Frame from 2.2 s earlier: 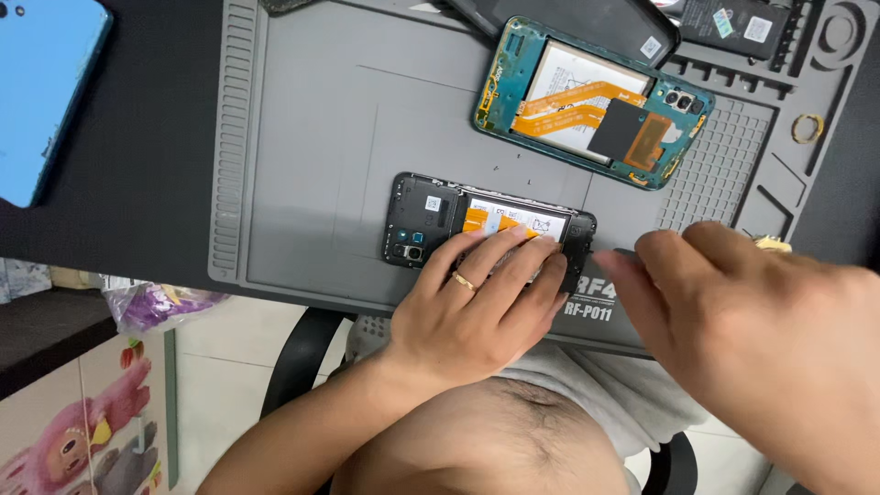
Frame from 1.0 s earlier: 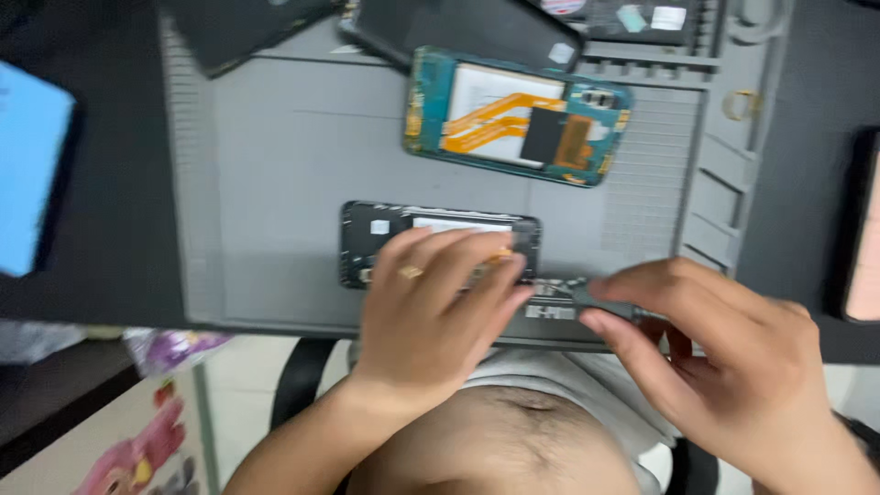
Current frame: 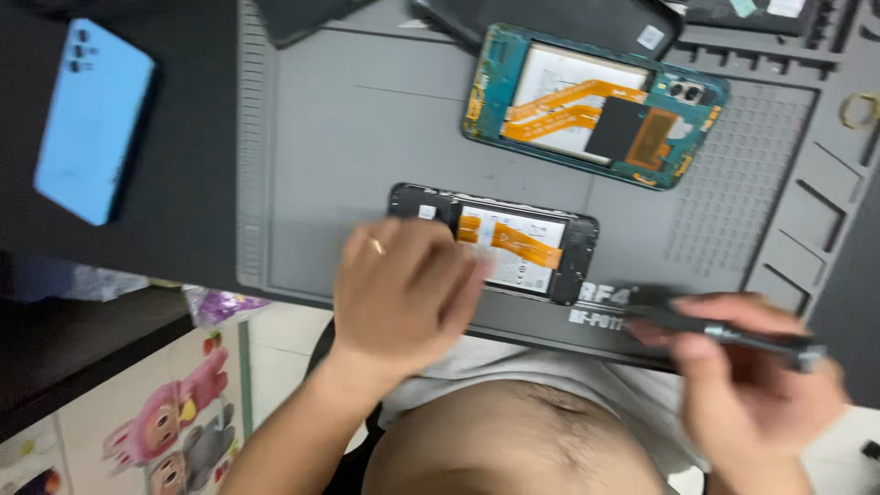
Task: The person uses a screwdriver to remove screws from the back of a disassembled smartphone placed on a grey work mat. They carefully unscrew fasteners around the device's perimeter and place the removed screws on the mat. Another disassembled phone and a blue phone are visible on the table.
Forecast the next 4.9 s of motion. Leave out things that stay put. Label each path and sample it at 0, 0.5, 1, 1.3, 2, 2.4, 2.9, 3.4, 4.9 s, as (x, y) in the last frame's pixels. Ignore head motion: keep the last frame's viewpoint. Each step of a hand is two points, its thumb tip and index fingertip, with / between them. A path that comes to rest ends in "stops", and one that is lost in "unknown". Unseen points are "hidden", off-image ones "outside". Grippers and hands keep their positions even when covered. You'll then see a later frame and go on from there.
opened black smartphone: (492, 245) (488, 236) (499, 244) (497, 244) (481, 250) (470, 245) (472, 244) (474, 247) (478, 239)
grey precision screwdriver: (708, 330) (645, 318) (634, 316) (628, 314) (612, 310) (639, 326) (627, 311) (629, 326) (662, 308)
left hand: (488, 256)/(456, 267) (538, 290)/(522, 286) (530, 292)/(520, 295) (501, 293)/(492, 290) (531, 299)/(529, 278) (550, 290)/(530, 279) (546, 291)/(531, 265) (551, 283)/(536, 282) (534, 269)/(464, 194)
right hand: (689, 331)/(692, 313) (617, 314)/(629, 293) (602, 316)/(594, 357) (601, 333)/(573, 346) (633, 346)/(587, 302) (615, 334)/(619, 314) (616, 316)/(615, 303) (607, 335)/(611, 317) (636, 308)/(643, 285)

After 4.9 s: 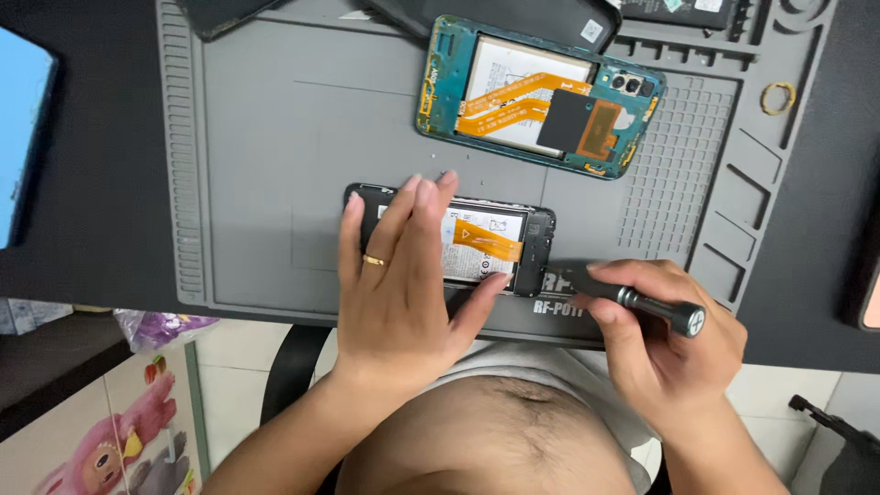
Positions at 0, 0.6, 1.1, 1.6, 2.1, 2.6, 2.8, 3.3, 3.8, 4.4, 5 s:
opened black smartphone: (448, 239) (435, 246) (432, 246) (427, 247) (443, 244) (461, 243) (461, 243) (461, 243) (457, 238) (467, 243) (455, 243)
grey precision screwdriver: (626, 296) (570, 287) (555, 301) (570, 302) (588, 303) (697, 300) (731, 321) (629, 327) (618, 321) hidden hidden
left hand: (504, 266)/(431, 195) (494, 263)/(398, 183) (485, 262)/(390, 188) (475, 263)/(430, 204) (530, 278)/(512, 271) (409, 165)/(416, 169) (412, 162)/(420, 164) (507, 316)/(509, 288) (529, 303)/(531, 288) (492, 327)/(502, 290) (383, 260)/(388, 232)
right hand: (602, 298)/(606, 274) (542, 282)/(604, 280) (599, 318)/(532, 300) (605, 295)/(571, 298) (611, 323)/(583, 309) (662, 306)/(692, 288) (682, 311)/(709, 300) (602, 323)/(611, 305) (593, 319)/(604, 301) (599, 333)/(566, 312) (553, 354)/(528, 350)

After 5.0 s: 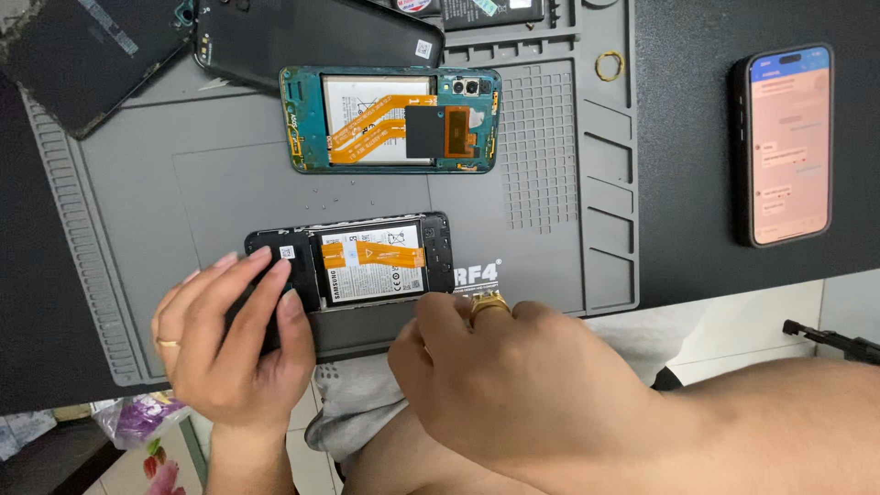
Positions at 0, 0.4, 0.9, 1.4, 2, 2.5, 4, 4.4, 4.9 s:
right hand: (460, 340)/(438, 343) (487, 332)/(467, 350) (488, 325)/(466, 347) (470, 333)/(444, 356) (468, 340)/(454, 377) (494, 316)/(466, 352) (473, 321)/(457, 356) (480, 323)/(459, 362) (478, 327)/(458, 341)

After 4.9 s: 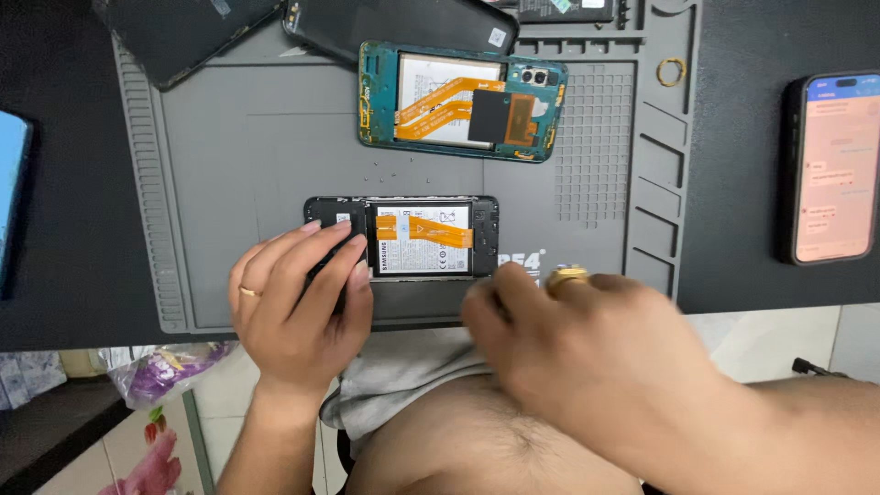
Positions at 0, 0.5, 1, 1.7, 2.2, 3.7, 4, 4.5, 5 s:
grey precision screwdriver: hidden (656, 251) (604, 286) (562, 312) (555, 314) hidden hidden (593, 309) (603, 305)
left hand: (352, 263)/(363, 244) (360, 257)/(369, 241) (524, 282)/(510, 267) (518, 298)/(502, 288) (516, 301)/(515, 293) (603, 279)/(595, 265) (596, 263)/(581, 255) (595, 262)/(582, 256) (555, 288)/(561, 266)
right hand: (534, 310)/(514, 321) (656, 247)/(654, 234) (591, 293)/(583, 276) (545, 334)/(536, 297) (539, 332)/(539, 295) (573, 327)/(580, 326) (565, 327)/(577, 315) (563, 329)/(578, 313) (591, 324)/(588, 291)

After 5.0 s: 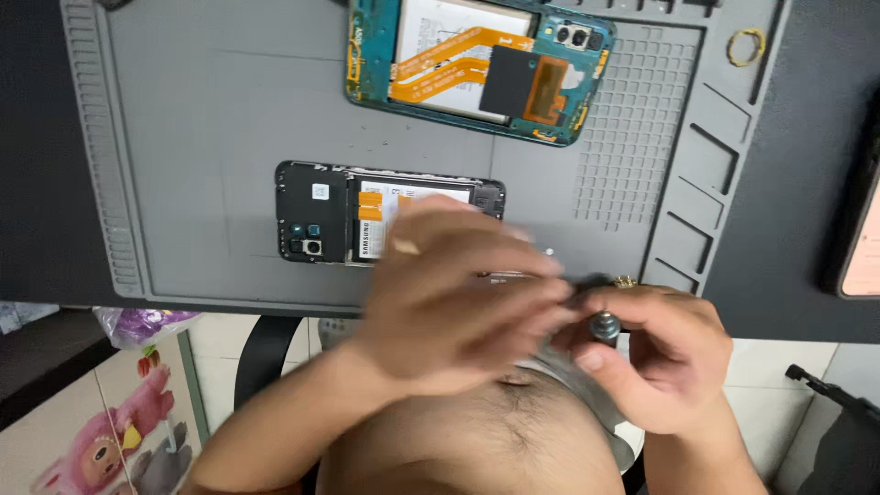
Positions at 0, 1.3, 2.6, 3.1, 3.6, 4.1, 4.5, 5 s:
opened black smartphone: (389, 217) (353, 237) (397, 252) (407, 253) (400, 241) (394, 245) (393, 245) (376, 249)
grey precision screwdriver: (604, 327) (644, 305) (652, 281) (650, 283) (634, 241) (540, 239) hidden hidden
left hand: (548, 322)/(559, 295) (485, 296)/(480, 249) (308, 209)/(313, 163) (462, 298)/(433, 235) (481, 308)/(420, 289) (462, 276)/(434, 233) (463, 280)/(450, 235) (416, 282)/(397, 283)
right hand: (586, 347)/(589, 307) (620, 323)/(597, 297) (667, 294)/(645, 254) (635, 298)/(630, 269) (619, 252)/(625, 222) (514, 243)/(534, 216) (472, 229)/(495, 226) (487, 255)/(466, 249)

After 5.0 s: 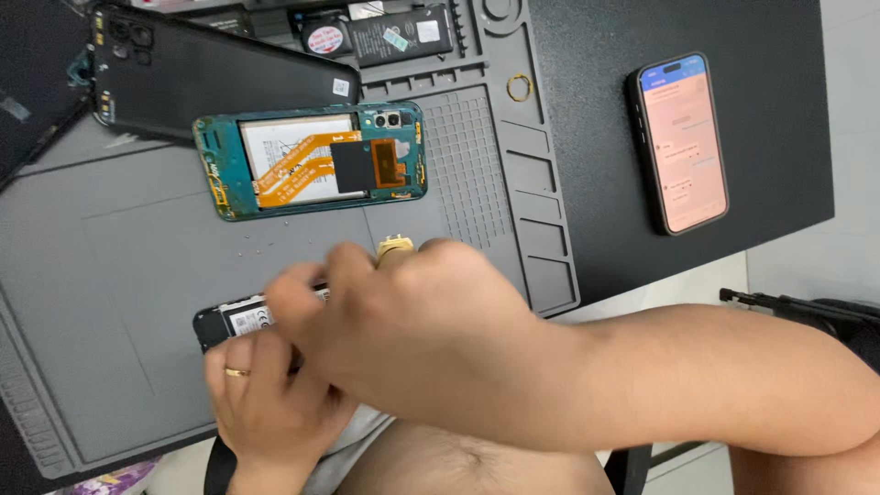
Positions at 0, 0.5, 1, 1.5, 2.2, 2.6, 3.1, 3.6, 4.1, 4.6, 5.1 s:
opened black smartphone: (296, 327) (297, 333) (288, 332) (287, 331) (285, 330) (277, 332) (282, 330) (274, 331) (274, 337) (267, 339) (267, 342)
grey precision screwdriver: hidden hidden (406, 300) (403, 281) (409, 285) (389, 336) (383, 334) (411, 275) (379, 286) hidden hidden
left hand: (338, 344)/(321, 352) (314, 348)/(313, 333) (336, 337)/(290, 325) (327, 317)/(293, 307) (337, 316)/(296, 312) (327, 329)/(306, 329) (345, 330)/(310, 324) (324, 337)/(289, 366) (194, 285)/(190, 283) (148, 294)/(159, 275) (265, 309)/(211, 276)
right hand: (370, 300)/(347, 301) (395, 290)/(373, 337) (389, 308)/(403, 301) (389, 278)/(396, 283) (395, 274)/(395, 284) (373, 336)/(385, 335) (369, 340)/(384, 336) (395, 267)/(401, 281) (351, 284)/(419, 306) (349, 293)/(338, 258) (365, 302)/(337, 272)

